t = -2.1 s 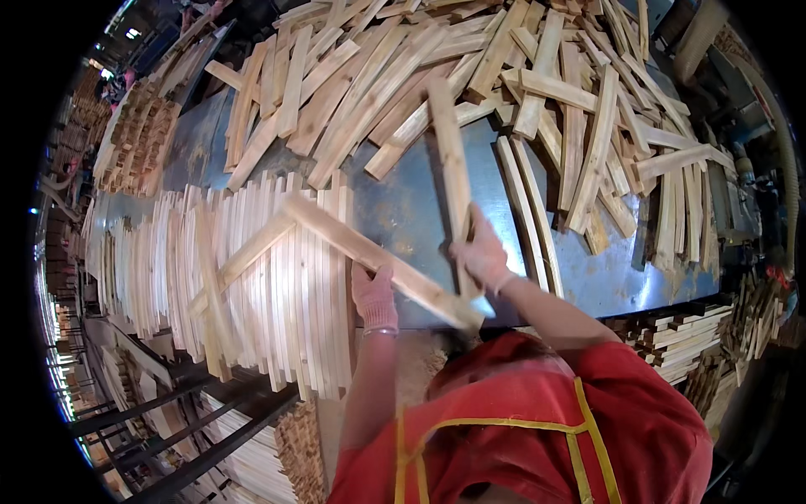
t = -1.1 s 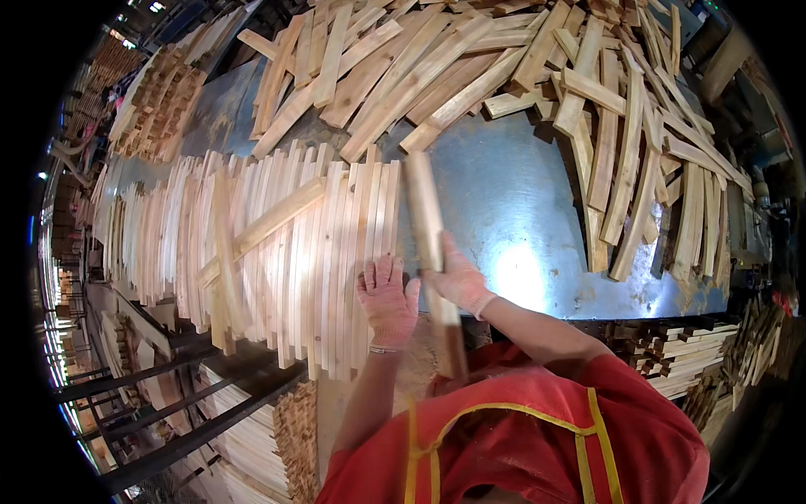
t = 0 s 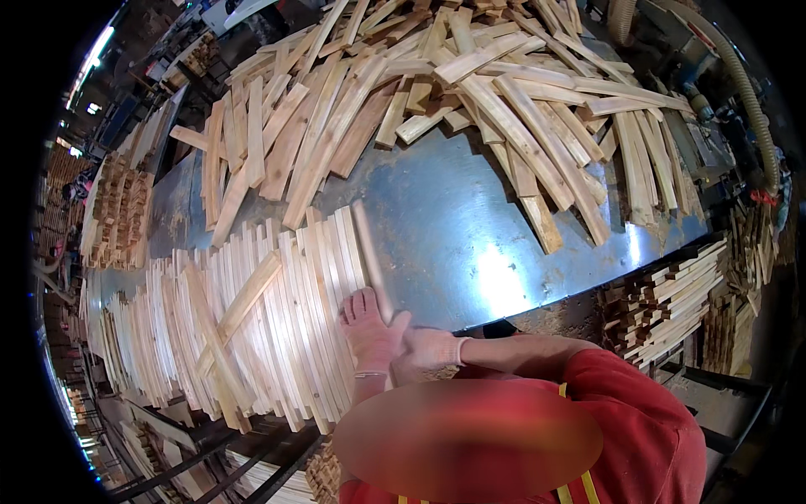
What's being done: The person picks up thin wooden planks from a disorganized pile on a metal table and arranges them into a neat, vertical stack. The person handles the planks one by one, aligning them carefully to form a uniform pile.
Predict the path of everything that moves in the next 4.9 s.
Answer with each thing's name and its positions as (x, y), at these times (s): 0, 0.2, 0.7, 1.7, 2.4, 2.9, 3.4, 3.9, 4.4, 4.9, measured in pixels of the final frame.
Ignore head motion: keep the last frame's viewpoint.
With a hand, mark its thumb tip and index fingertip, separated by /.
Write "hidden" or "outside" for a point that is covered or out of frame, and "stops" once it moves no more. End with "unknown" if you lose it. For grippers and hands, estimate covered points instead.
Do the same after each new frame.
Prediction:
pale wooden plank: (526, 195) (526, 195) (452, 228) (386, 277) hidden hidden hidden hidden hidden hidden
pale wooden plank: hidden hidden hidden (544, 94) (480, 167) (469, 234) (409, 282) (409, 281) (409, 281) hidden
wide wooden plank: hidden hidden hidden (329, 101) (329, 101) (329, 101) (329, 101) (318, 104) (346, 272) (319, 312)
yellowish wooden plank: hidden hidden hidden (501, 170) (501, 170) (501, 170) (501, 170) (501, 170) (501, 170) (473, 204)
left hand: (388, 316)/(360, 289) (384, 313)/(361, 288) (471, 277)/(457, 260) (406, 318)/(374, 298) (402, 328)/(378, 304) (481, 322)/(453, 297) (429, 314)/(396, 294) (417, 310)/(399, 286) (381, 308)/(369, 296) (402, 333)/(373, 309)
right hand: (401, 359)/(402, 337) (454, 239)/(455, 218) (489, 229)/(486, 199) (398, 265)/(402, 258) (505, 178)/(477, 148) (447, 205)/(457, 175) (424, 331)/(424, 309) (400, 113)/(392, 87) (420, 352)/(401, 321) (471, 235)/(458, 220)

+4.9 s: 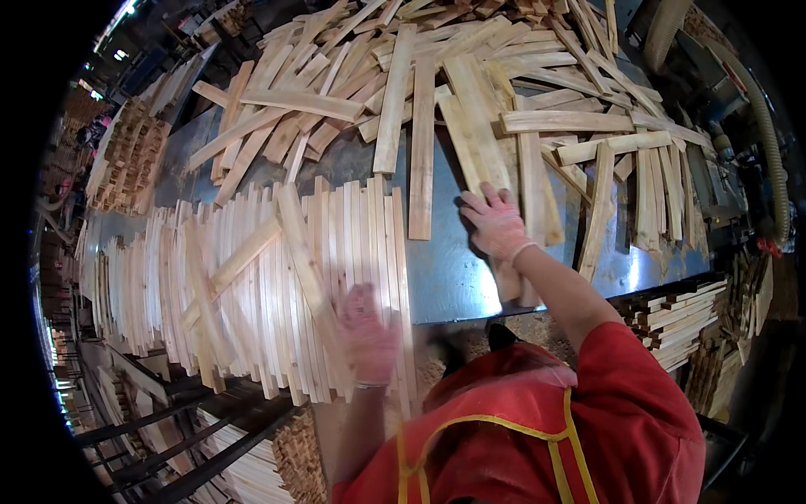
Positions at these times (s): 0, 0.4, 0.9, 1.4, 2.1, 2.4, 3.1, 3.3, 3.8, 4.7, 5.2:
wide wooden plank: (311, 280) (315, 296) stops
pinkish wooden plank: (422, 145) (434, 124) (446, 244) (404, 254) hidden hidden hidden hidden hidden hidden hidden
yellowish wooden plank: (482, 195) (530, 155) (456, 233) (414, 254) hidden hidden hidden hidden hidden hidden hidden
wide wooden plank: hidden hidden (511, 147) (520, 138) (444, 238) (336, 284) hidden hidden hidden hidden hidden
pale wooden plank: hidden (585, 162) (585, 162) (585, 162) (523, 160) (453, 268) (420, 257) hidden hidden hidden hidden
tan wooden plank: hidden hidden hidden hidden (499, 153) (499, 153) (499, 233) (490, 231) (469, 237) hidden hidden
pale wooden plank: hidden hidden hidden hidden hidden hidden (586, 176) (586, 171) (461, 269) (436, 259) hidden
pale wooden plank: hidden hidden hidden hidden hidden hidden (623, 143) (623, 143) (623, 143) (522, 43) outside
pale wooden plank: (597, 214) (597, 214) (597, 214) (597, 214) (597, 214) (597, 214) (597, 214) (597, 214) (597, 214) (597, 214) (530, 229)
left hand: (390, 315)/(366, 286) (446, 230)/(421, 202) (477, 344)/(454, 322) (433, 324)/(407, 293) (462, 281)/(449, 283) (350, 330)/(327, 319) (478, 301)/(434, 276) (470, 294)/(431, 271) (454, 305)/(424, 283) (450, 316)/(432, 287) (447, 322)/(428, 294)
right hand: (475, 230)/(464, 212) (562, 210)/(556, 174) (471, 300)/(466, 263) (542, 184)/(543, 151) (551, 218)/(559, 186) (449, 289)/(456, 267) (496, 261)/(494, 234) (568, 170)/(579, 144) (455, 287)/(459, 276) (554, 63)/(550, 39) (580, 287)/(590, 254)

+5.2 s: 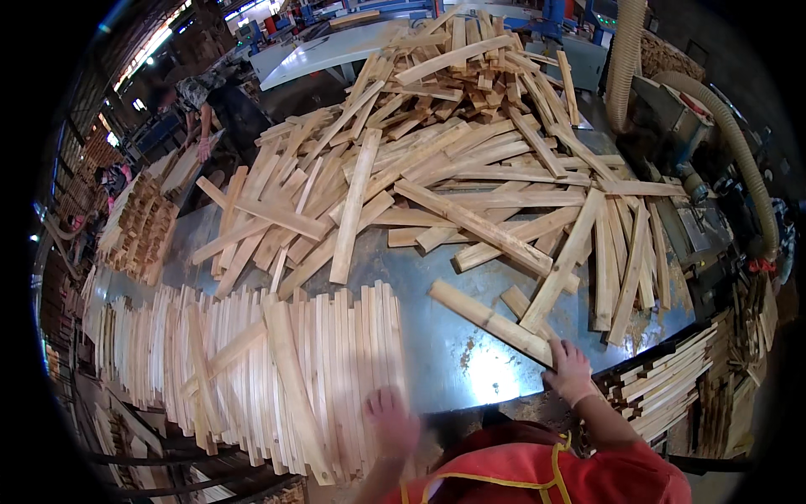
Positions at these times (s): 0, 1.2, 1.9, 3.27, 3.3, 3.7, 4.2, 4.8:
pale wooden plank: (494, 325) (474, 357) (416, 351) hidden hidden hidden hidden hidden
pale wooden plank: (563, 258) (563, 258) (527, 287) (427, 306) (428, 309) (426, 356) hidden hidden
pale wooden plank: hidden hidden hidden (591, 272) (591, 272) (579, 283) (450, 356) (433, 338)
left hand: (413, 412)/(394, 389) (464, 394)/(439, 365) (427, 398)/(408, 373) (464, 372)/(436, 356) (462, 374)/(435, 360) (440, 425)/(419, 405) (461, 401)/(437, 379) (448, 395)/(438, 375)
right hand: (547, 374)/(555, 342) (488, 377)/(487, 348) (525, 294)/(518, 284) (532, 233)/(531, 217) (533, 240)/(530, 223) (571, 294)/(589, 268) (459, 398)/(459, 363) (531, 222)/(525, 200)

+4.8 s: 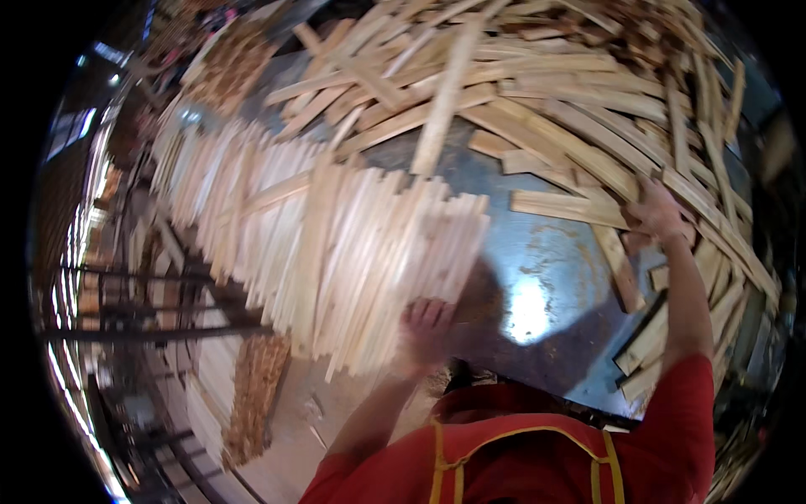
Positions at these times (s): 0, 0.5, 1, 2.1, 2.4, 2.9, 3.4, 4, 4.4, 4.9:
yellowish wooden plank: (567, 145) (427, 338) (326, 280) (319, 300) stops
pale wooden plank: (573, 209) (573, 209) (607, 216) (472, 277) (472, 277) hidden hidden hidden hidden hidden
tan wooden plank: hidden hidden hidden (579, 186) (430, 316) (328, 262) hidden hidden hidden hidden
tan wooden plank: hidden hidden hidden (628, 278) (628, 278) (620, 274) (469, 284) (476, 279) hidden hidden
pale wooden plank: hidden hidden hidden hidden hidden hidden (743, 251) (671, 257) (580, 290) (496, 285)
left hand: (447, 330)/(449, 305) (440, 334)/(450, 308) (355, 300)/(328, 268) (462, 319)/(457, 283) (466, 358)/(475, 336) (343, 294)/(323, 265) (464, 332)/(462, 297) (462, 330)/(466, 299) (476, 333)/(473, 298) (482, 345)/(480, 309)
right hand: (631, 204)/(637, 176) (532, 359)/(529, 323) (586, 228)/(589, 198) (617, 252)/(626, 221) (529, 371)/(524, 331) (589, 287)/(620, 279) (535, 304)/(535, 286) (668, 268)/(661, 230) (569, 271)/(575, 244) (523, 202)/(540, 180)

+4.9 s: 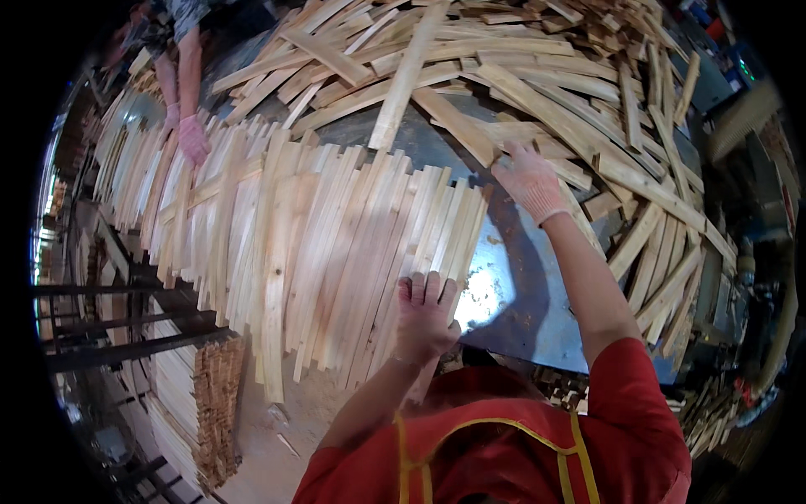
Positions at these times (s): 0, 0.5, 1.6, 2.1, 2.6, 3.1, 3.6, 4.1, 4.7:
brownish wooden plank: (460, 129) (518, 170) hidden hidden hidden hidden hidden hidden hidden
tan wooden plank: hidden hidden (528, 272) (485, 262) (474, 277) hidden hidden hidden hidden
pale wooden plank: hidden hidden (626, 256) (597, 284) (485, 289) (478, 275) hidden hidden hidden
pale wooden plank: hidden hidden (712, 233) (712, 233) (712, 233) (565, 269) (492, 283) (486, 280) hidden
tan wooden plank: hidden hidden hidden hidden (695, 263) (695, 263) (695, 263) (582, 310) (601, 193)
pale wooden plank: hidden hidden (660, 314) (660, 314) (660, 314) (660, 314) (660, 314) (660, 314) (641, 309)
left hand: (455, 321)/(450, 283) (455, 319)/(452, 282) (462, 321)/(459, 287) (479, 344)/(476, 305) (461, 376)/(467, 342) (465, 354)/(466, 325) (476, 354)/(472, 315) (476, 351)/(478, 316) (476, 349)/(481, 311)
right hand: (490, 173)/(504, 153) (569, 248)/(567, 206) (504, 318)/(510, 289) (587, 284)/(617, 270) (470, 346)/(483, 310) (558, 283)/(562, 247) (499, 297)/(504, 285) (547, 328)/(574, 308) (611, 334)/(640, 325)

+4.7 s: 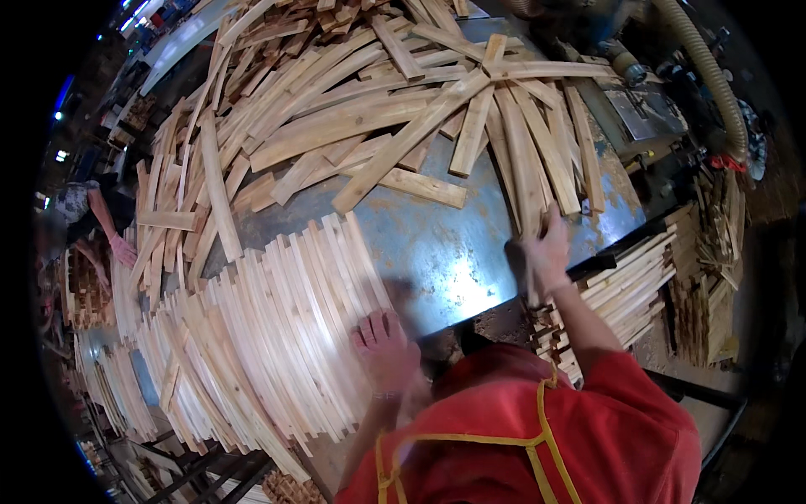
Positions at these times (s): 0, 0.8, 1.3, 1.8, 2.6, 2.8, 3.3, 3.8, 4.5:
pale wooden plank: (528, 195) (383, 262) hidden hidden hidden hidden hidden hidden hidden
tan wooden plank: (413, 183) (395, 170) (422, 289) hidden hidden hidden hidden hidden hidden
bundle of aligned wooden planks: hidden hidden (361, 312) (366, 318) (373, 287) (378, 285) (253, 196) (386, 311) (363, 302)
left hand: (412, 343)/(388, 312) (410, 322)/(400, 303) (416, 337)/(386, 315) (361, 407)/(375, 395) (352, 299)/(326, 300) (360, 295)/(325, 293) (243, 326)/(190, 299) (321, 336)/(307, 315) (412, 404)/(419, 404)
right hand: (527, 238)/(553, 206) (368, 118)/(375, 113) (432, 313)/(432, 278) (396, 269)/(407, 236) (416, 259)/(416, 244) (418, 253)/(418, 236) (383, 192)/(384, 144) (426, 285)/(420, 251) (405, 296)/(392, 262)

